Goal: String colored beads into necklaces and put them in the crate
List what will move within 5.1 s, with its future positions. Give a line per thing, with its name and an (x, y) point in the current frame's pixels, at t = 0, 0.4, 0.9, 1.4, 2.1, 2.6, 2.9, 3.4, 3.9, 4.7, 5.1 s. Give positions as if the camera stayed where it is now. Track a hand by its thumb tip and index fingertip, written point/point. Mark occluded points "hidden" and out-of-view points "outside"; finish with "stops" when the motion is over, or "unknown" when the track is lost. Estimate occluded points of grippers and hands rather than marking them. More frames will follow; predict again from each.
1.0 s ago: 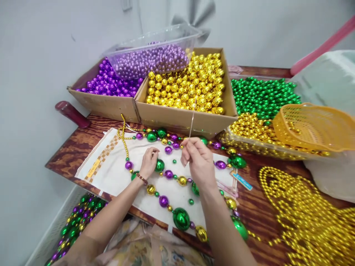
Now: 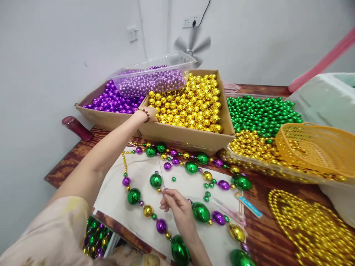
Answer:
long beading needle: (162, 176) (168, 177) (164, 183) (163, 184) (161, 178) (174, 176) (168, 165) (159, 172) (156, 173) (153, 170) (156, 168)
large gold bead: hidden (157, 123) (154, 150) (154, 152) (161, 184) (172, 184) (171, 180) (168, 185) (166, 187) (165, 185) (166, 181)
small green bead: (174, 179) (174, 179) (174, 179) (174, 179) (174, 179) (162, 164) (154, 154) (148, 154) (146, 154) (149, 155) (154, 157)
left hand: (159, 119)/(154, 116) (157, 120)/(161, 115) (149, 146)/(154, 148) (149, 146)/(151, 151) (165, 165)/(169, 166) (175, 181)/(176, 181) (154, 153)/(158, 150) (145, 151)/(149, 151) (144, 148)/(147, 154) (145, 150)/(145, 156) (150, 154)/(152, 154)
right hand: (166, 193)/(161, 195) (170, 193)/(165, 191) (169, 196)/(164, 192) (169, 196)/(163, 194) (169, 195)/(163, 196) (176, 197)/(172, 194) (173, 192)/(169, 192) (170, 195)/(165, 195) (168, 196)/(164, 197) (166, 195)/(161, 196) (168, 189)/(164, 187)

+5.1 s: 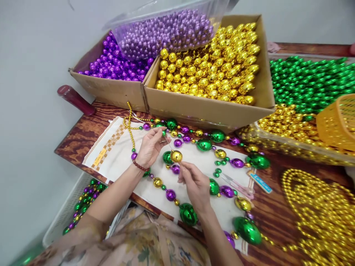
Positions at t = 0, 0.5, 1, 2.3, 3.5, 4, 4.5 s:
long beading needle: (169, 145) (175, 115) (216, 114) (154, 137) (145, 137) (131, 111) (121, 105)
large gold bead: (176, 157) (176, 137) hidden (154, 147) stops
small green bead: (164, 133) hidden hidden (150, 142) stops
small pink scissors: (239, 185) (239, 185) hidden hidden hidden hidden (218, 157)
left hand: (165, 130)/(165, 130) (182, 117)/(184, 126) (191, 132)/(185, 142) (155, 136)/(152, 137) (138, 136)/(137, 138) (129, 102)/(127, 101) (111, 128)/(110, 129)
right hand: (182, 166)/(178, 164) (182, 143)/(187, 128) (209, 114)/(206, 118) (234, 153)/(226, 154) unknown

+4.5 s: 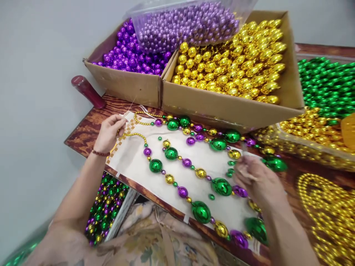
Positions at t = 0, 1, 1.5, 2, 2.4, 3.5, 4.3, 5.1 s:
green, purple and gold bead necklace: (201, 212) (208, 215) (209, 216) (200, 214) (200, 215) (206, 216) (202, 211) (201, 210)
large gold bead: (166, 143) (166, 143) (166, 143) (166, 143) (166, 143) (166, 143) (157, 144) (158, 146)
small pink scissors: (244, 157) (142, 131) (142, 133) (242, 147) (261, 185) stops
left hand: (128, 121)/(126, 123) (136, 158)/(136, 162) (134, 160)/(134, 163) (137, 150)/(138, 150) (146, 149)/(146, 149) (143, 142)/(144, 144) (155, 130)/(155, 132) (159, 133)/(160, 134)
right hand: (229, 157)/(229, 160) (141, 131)/(146, 136) (141, 134)/(144, 139) (241, 152)/(238, 151) (265, 187)/(259, 184) (165, 134)/(164, 134) (157, 126)/(158, 132) (162, 120)/(164, 125)

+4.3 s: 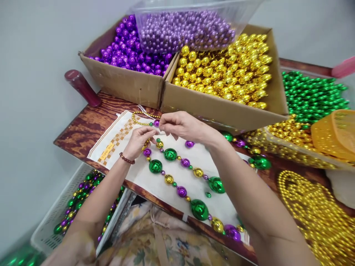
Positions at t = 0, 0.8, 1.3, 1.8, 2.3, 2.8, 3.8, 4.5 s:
green, purple and gold bead necklace: (199, 209) (207, 211) (205, 210) stops
large gold bead: (160, 145) (161, 147) (163, 144) (161, 141) (163, 143) (162, 140) (163, 141) (170, 142)
small green bead: (158, 140) (159, 141) (161, 140) (158, 136) (163, 141) (158, 136) (160, 135) (167, 137)
left hand: (158, 131)/(157, 133) (160, 134)/(160, 135) (162, 138)/(160, 140) (156, 133)/(153, 138) (158, 135)/(156, 136) (158, 135)/(154, 139) (161, 131)/(161, 133) (158, 117)/(155, 121)
right hand: (162, 128)/(164, 133) (167, 121)/(169, 126) (158, 111)/(157, 112) (161, 134)/(159, 137) (158, 135)/(155, 136) (161, 133)/(160, 136) (161, 132)/(162, 133) (179, 142)/(176, 147)

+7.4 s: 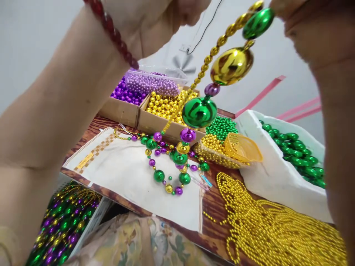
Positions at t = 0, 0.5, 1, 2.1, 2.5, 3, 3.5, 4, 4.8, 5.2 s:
green, purple and gold bead necklace: hidden (165, 148) (153, 149) (169, 141) (165, 143) (161, 145) (157, 147) (173, 163) (161, 167) (162, 171)
large gold bead: hidden (212, 92) hidden hidden outside (220, 48) (199, 82) (181, 115) (161, 145) (157, 163)
small green bead: hidden (229, 65) hidden hidden hidden (246, 5) (212, 57) hidden hidden (166, 160)

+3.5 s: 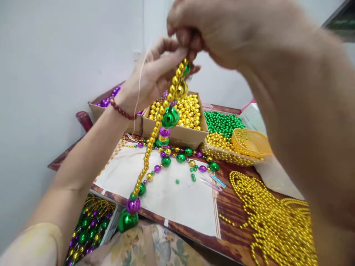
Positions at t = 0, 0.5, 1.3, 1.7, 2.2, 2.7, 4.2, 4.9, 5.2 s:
green, purple and gold bead necklace: (155, 148) (172, 161) (165, 168) (167, 172) (163, 174) (160, 176) (160, 177) (161, 178) (163, 177)
large gold bead: (181, 89) (174, 118) (163, 148) (162, 165) (158, 169) (156, 173) (156, 172) (156, 176) (157, 176)
small green bead: (186, 70) hidden hidden (170, 162) hidden hidden hidden hidden hidden
left hand: (180, 51)/(183, 48) (198, 106)/(191, 103) (175, 138)/(169, 139) (179, 158)/(172, 158) (170, 162)/(164, 164) (167, 164)/(162, 166) (163, 162)/(160, 164) (167, 165)/(162, 165) (166, 162)/(162, 164)
right hand: (171, 20)/(163, 39) (181, 90)/(191, 93) (182, 150)/(177, 153) (177, 160)/(169, 157) (172, 172)/(170, 173) (172, 169)/(170, 172) (167, 168)/(165, 172) (164, 159)/(161, 162) (164, 164)/(160, 160)

